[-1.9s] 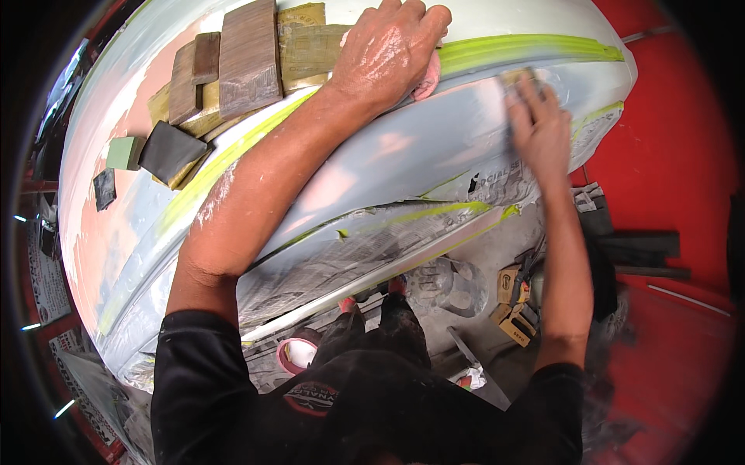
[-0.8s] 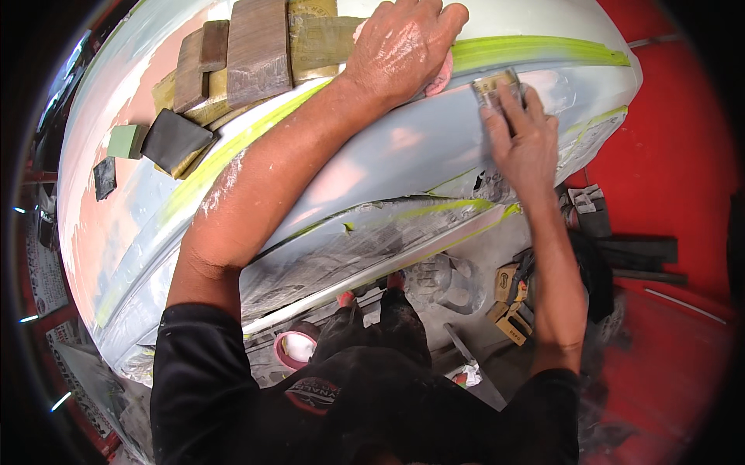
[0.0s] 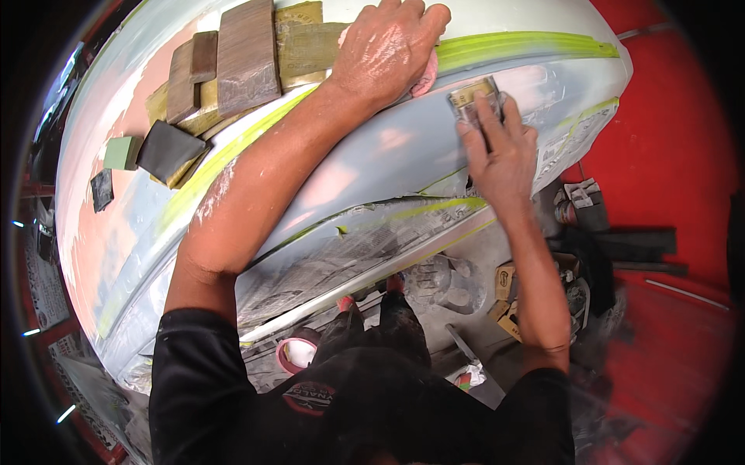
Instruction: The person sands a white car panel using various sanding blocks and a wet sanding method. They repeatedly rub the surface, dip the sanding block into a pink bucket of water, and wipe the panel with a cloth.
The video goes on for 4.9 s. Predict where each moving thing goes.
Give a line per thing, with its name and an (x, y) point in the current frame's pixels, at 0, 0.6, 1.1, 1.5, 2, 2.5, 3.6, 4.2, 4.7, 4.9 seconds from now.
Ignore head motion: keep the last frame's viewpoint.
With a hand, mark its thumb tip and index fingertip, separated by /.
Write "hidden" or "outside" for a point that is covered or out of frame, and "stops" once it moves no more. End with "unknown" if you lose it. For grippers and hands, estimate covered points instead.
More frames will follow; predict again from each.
sandpaper-wrapped wooden sanding block: (477, 105) (545, 84) (516, 106) (511, 114) (510, 110) (538, 91) (497, 104) (551, 76) (531, 245) (522, 261)
pink cloth: (426, 74) (436, 74) (428, 71) (427, 71) (430, 73) (435, 74) (427, 73) (432, 73) (414, 82) (453, 66)
left hand: (431, 38)/(425, 27) (444, 35)/(432, 28) (434, 32)/(426, 25) (432, 34)/(421, 26) (435, 36)/(427, 28) (444, 35)/(432, 27) (435, 36)/(427, 27) (440, 35)/(432, 23) (442, 130)/(447, 125) (509, 95)/(508, 85)
right hand: (475, 121)/(484, 94) (530, 93)/(541, 78) (498, 111)/(515, 95) (494, 123)/(511, 103) (497, 125)/(514, 102) (526, 95)/(540, 79) (484, 122)/(500, 97) (537, 79)/(551, 67) (541, 242)/(544, 228) (527, 253)/(530, 239)

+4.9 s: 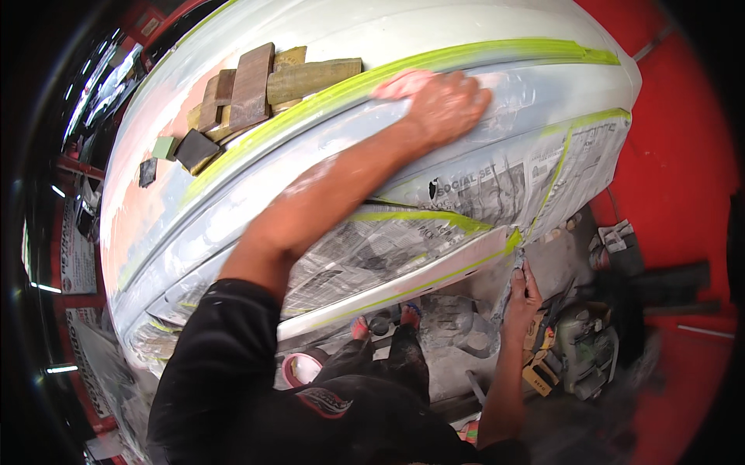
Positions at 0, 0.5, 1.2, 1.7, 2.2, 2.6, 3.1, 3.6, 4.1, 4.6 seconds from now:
sandpaper-wrapped wooden sanding block: (512, 282) (501, 257) (475, 261) (479, 281) (448, 265) (412, 229) (321, 166) (303, 182) (296, 183) (269, 204)
pink cloth: (407, 86) (350, 111) (204, 153) (196, 150) stops
left hand: (471, 106)/(470, 98) (389, 136)/(388, 129) (186, 101)/(190, 106) (313, 237)/(289, 172) (389, 202)/(368, 131) (305, 253)/(283, 181) (183, 239)/(172, 222) (182, 235)/(166, 216) (184, 233)/(166, 213) (180, 230)/(168, 209)
right hand: (517, 273)/(523, 260) (517, 246)/(511, 233) (497, 244)/(478, 236) (500, 265)/(483, 258) (468, 244)/(450, 236) (410, 214)/(416, 191) (347, 183)/(314, 164) (329, 197)/(294, 181) (320, 200)/(285, 184) (295, 220)/(267, 207)

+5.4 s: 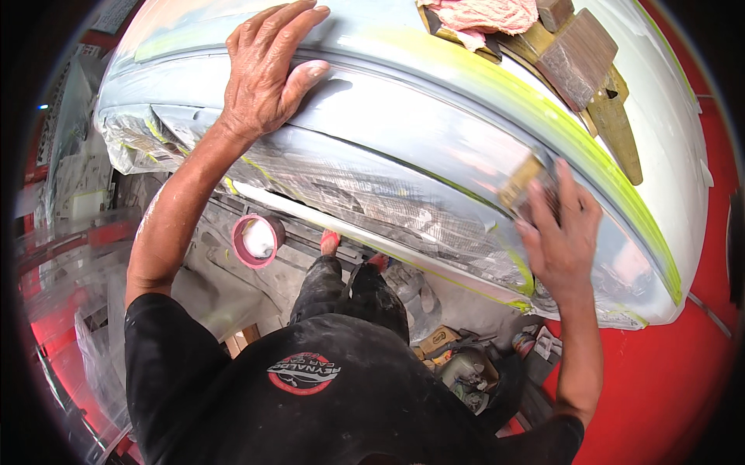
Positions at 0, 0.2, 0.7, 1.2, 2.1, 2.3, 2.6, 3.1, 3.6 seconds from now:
sandpaper-wrapped wooden sanding block: (530, 188) (441, 146) (475, 157) (521, 177) (642, 265) (619, 243) (612, 245) (625, 256) (640, 274)
left hand: (322, 67)/(312, 11) (315, 69)/(305, 15) (305, 66)/(307, 17) (308, 60)/(315, 15) (306, 59)/(313, 11) unknown
right hand: (521, 223)/(529, 185) (457, 190)/(449, 142) (475, 199)/(483, 159) (508, 207)/(523, 173) (634, 262)/(645, 258) (607, 244)/(624, 237) (607, 249)/(625, 241) (612, 256)/(631, 253) (629, 267)/(641, 266)

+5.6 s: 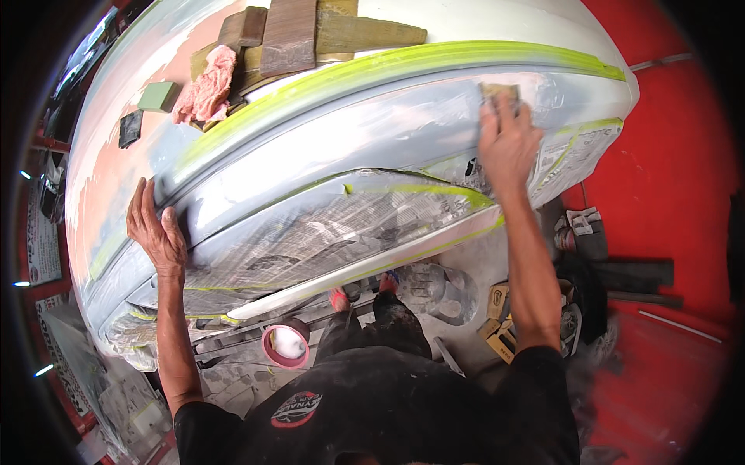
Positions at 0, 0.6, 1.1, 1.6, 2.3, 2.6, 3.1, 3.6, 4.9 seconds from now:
sandpaper-wrapped wooden sanding block: (501, 101) (540, 86) (517, 258) (498, 293) (455, 273) (448, 289) (406, 303) (426, 317) (453, 293)
left hand: (166, 208)/(150, 180) (184, 199)/(165, 173) (473, 161)/(471, 98) (521, 151)/(520, 94) (271, 245)/(228, 190) (230, 254)/(192, 212) (231, 259)/(204, 214) (307, 236)/(282, 166) (337, 206)/(306, 134)
right hand: (486, 112)/(498, 92) (527, 89)/(539, 76) (524, 257)/(527, 247) (512, 281)/(512, 270) (472, 259)/(460, 253) (465, 273)/(445, 270) (415, 281)/(402, 285) (440, 303)/(425, 297) (473, 278)/(451, 275)

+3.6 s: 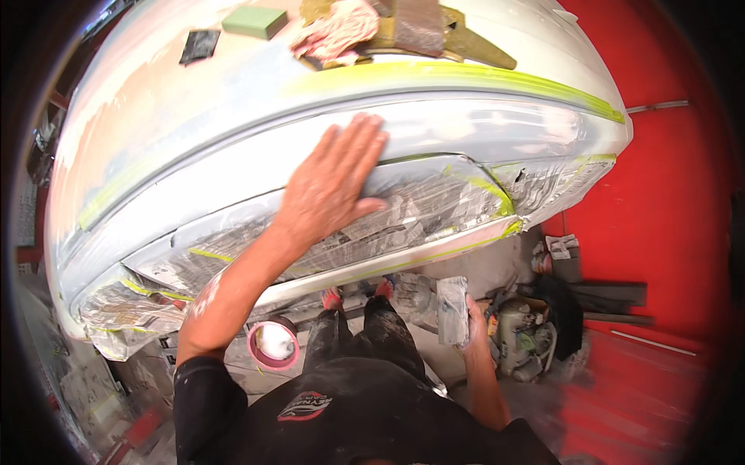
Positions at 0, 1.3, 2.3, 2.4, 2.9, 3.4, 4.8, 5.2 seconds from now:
sandpaper-wrapped wooden sanding block: (453, 310) (479, 287) (435, 245) (435, 242) (454, 238) (475, 262) (434, 209) (447, 206)
left hand: (383, 211)/(380, 134) (420, 185)/(404, 112) (423, 231)/(430, 224) (423, 229)/(431, 223) (447, 240)/(448, 226) (471, 256)/(470, 231) (443, 255)/(432, 226) (452, 245)/(441, 222)
right hand: (468, 297)/(451, 292) (497, 274)/(477, 271) (444, 259)/(464, 227) (447, 266)/(467, 234) (465, 263)/(461, 252) (497, 252)/(496, 227) (447, 200)/(447, 176) (458, 207)/(456, 177)

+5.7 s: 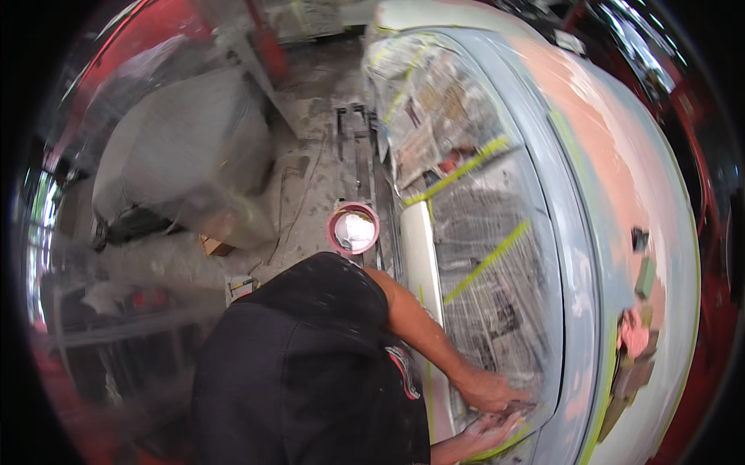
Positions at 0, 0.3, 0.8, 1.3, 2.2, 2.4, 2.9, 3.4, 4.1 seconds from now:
sandpaper-wrapped wooden sanding block: (516, 409) (522, 413) (521, 456) outside (563, 458) outside outside (560, 460) outside
left hand: (496, 404)/(521, 393) (487, 408)/(520, 406) (489, 438)/(523, 442) (619, 371)/(647, 350) (631, 338)/(635, 324) (630, 342)/(638, 324) (633, 337)/(640, 324) (634, 336)/(639, 321) (628, 341)/(637, 324)
right hand: (511, 418)/(521, 410) (522, 404)/(530, 407) (520, 451)/(526, 458) outside (558, 455)/(568, 462) outside outside (559, 458)/outside outside

